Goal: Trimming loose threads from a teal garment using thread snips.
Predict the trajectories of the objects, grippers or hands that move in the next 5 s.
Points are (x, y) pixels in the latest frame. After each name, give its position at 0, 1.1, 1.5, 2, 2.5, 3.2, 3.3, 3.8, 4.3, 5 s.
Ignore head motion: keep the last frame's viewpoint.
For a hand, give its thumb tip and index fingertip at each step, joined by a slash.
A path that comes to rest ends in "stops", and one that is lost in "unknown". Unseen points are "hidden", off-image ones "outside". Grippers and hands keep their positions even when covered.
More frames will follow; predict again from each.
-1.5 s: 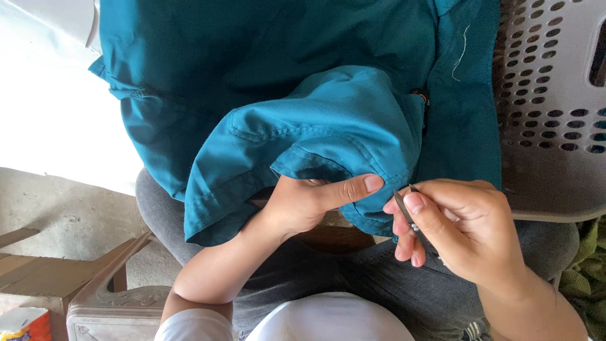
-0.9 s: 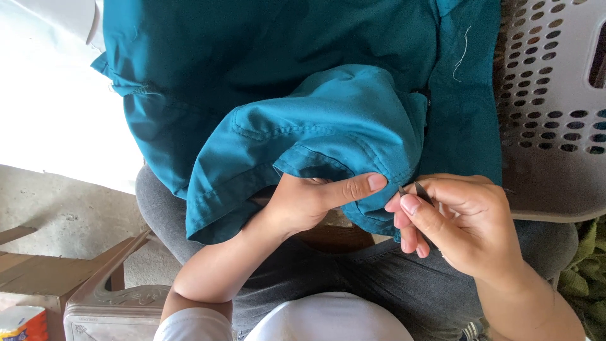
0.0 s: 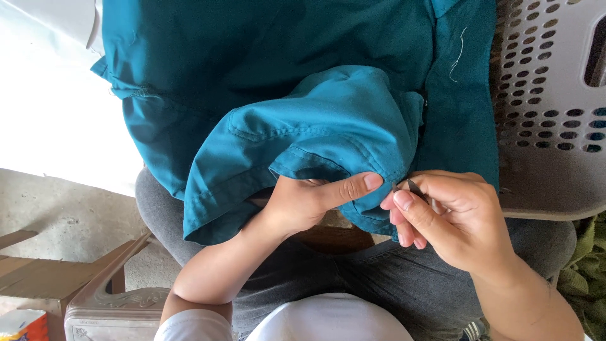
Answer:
thread snips: (421, 204) (421, 198) (417, 202) (423, 209) (444, 187) (426, 176) (425, 176) (408, 181) (459, 182) (456, 206)
left hand: (375, 180)/(361, 163) (378, 182)/(365, 162) (377, 181)/(361, 174) (378, 184)/(365, 173) (372, 182)/(360, 155) (373, 176)/(371, 144) (374, 175)/(372, 146) (374, 178)/(368, 139) (371, 172)/(363, 134) (368, 169)/(360, 134)
right hand: (398, 196)/(389, 210) (397, 194)/(389, 209) (397, 194)/(399, 198) (403, 200)/(406, 204) (437, 195)/(430, 141) (405, 167)/(407, 162) (403, 171)/(408, 164) (397, 165)/(403, 173) (390, 214)/(410, 165) (408, 172)/(405, 177)

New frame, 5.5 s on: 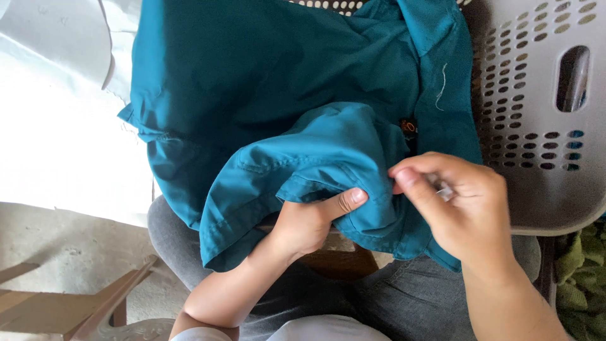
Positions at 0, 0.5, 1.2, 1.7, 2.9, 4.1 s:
teal garment: (309, 142) (301, 144) (297, 150) stops
thread snips: (442, 189) (419, 209) (405, 229) (403, 229) (403, 226) hidden
left hand: (363, 193)/(356, 169) (354, 181)/(353, 160) (362, 190)/(351, 174) stops
right hand: (401, 172)/(395, 176) (402, 210)/(395, 211) (387, 213)/(384, 226) (385, 212)/(384, 232) (384, 212)/(384, 233) (390, 222)/(382, 221)

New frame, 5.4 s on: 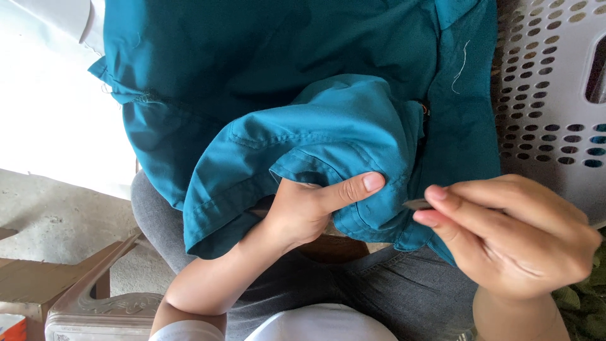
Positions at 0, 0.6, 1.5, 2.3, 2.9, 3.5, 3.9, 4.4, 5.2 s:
thread snips: (428, 205) (422, 197) (470, 172) (455, 188) (460, 212) (465, 187) (431, 187) (412, 189) (410, 195)
left hand: (375, 181)/(365, 145) (387, 198)/(372, 176) (377, 186)/(373, 176) (377, 182)/(372, 174) (380, 187)/(374, 175) (372, 170)/(361, 139) (369, 168)/(356, 143) (378, 171)/(363, 156) (379, 175)/(367, 158)
right hand: (415, 204)/(434, 191) (411, 199)/(432, 187) (441, 166)/(416, 169) (404, 191)/(417, 184) (410, 184)/(416, 184) (454, 198)/(437, 166) (415, 186)/(426, 167) (403, 181)/(408, 174) (401, 192)/(405, 179)

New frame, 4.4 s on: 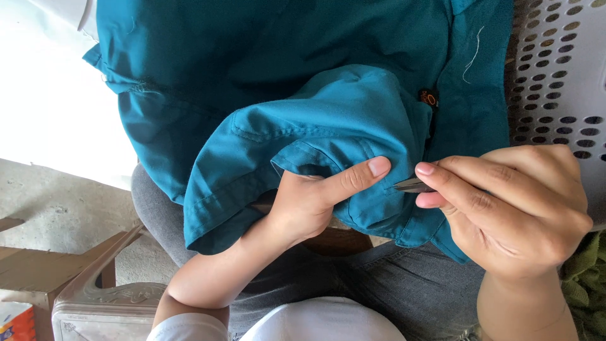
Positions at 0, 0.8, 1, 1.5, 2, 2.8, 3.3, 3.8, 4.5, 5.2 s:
thread snips: (422, 186) (420, 192) (417, 192) (476, 167) (425, 222) (426, 220) (425, 217) (431, 213) (422, 210) (424, 214)
left hand: (386, 167)/(370, 150) (387, 171)/(375, 152) (390, 172)/(376, 147) (392, 191)/(379, 163) (384, 197)/(374, 159) (388, 196)/(377, 167) (390, 191)/(377, 194) (388, 192)/(375, 168) (387, 193)/(374, 175) (389, 190)/(377, 178)
right hand: (413, 177)/(418, 170) (411, 189)/(415, 175) (414, 185)/(419, 178) (487, 178)/(448, 164) (426, 215)/(411, 232) (428, 208)/(406, 222) (427, 207)/(412, 218) (435, 201)/(417, 213) (423, 207)/(404, 219) (428, 204)/(407, 213)

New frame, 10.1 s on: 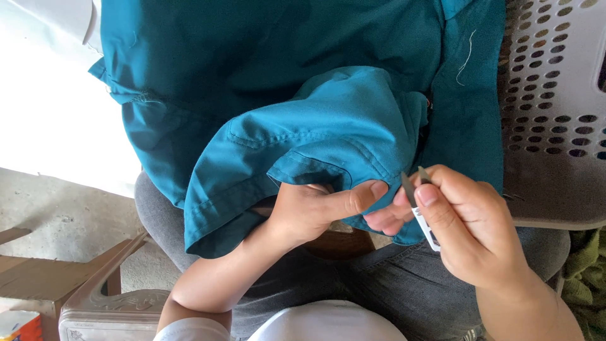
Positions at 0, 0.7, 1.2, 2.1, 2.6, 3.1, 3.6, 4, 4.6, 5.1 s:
thread snips: (421, 207) (446, 200) (427, 191) (418, 190) (397, 193) (399, 190) (395, 192) (425, 191) (400, 197) (414, 190)
left hand: (380, 185)/(373, 171) (372, 168)/(368, 143) (378, 172)/(378, 154) (380, 171)/(373, 150) (384, 173)/(372, 156) (381, 170)/(371, 157) (383, 171)/(371, 157) (375, 165)/(374, 147) (373, 162)/(372, 144) (364, 157)/(370, 134)
right hand: (421, 190)/(406, 210) (438, 189)/(426, 178) (395, 181)/(402, 176) (406, 180)/(413, 177) (400, 186)/(398, 188) (395, 186)/(400, 183) (401, 191)/(400, 184) (414, 185)/(425, 178) (399, 189)/(403, 188) (405, 184)/(416, 177)

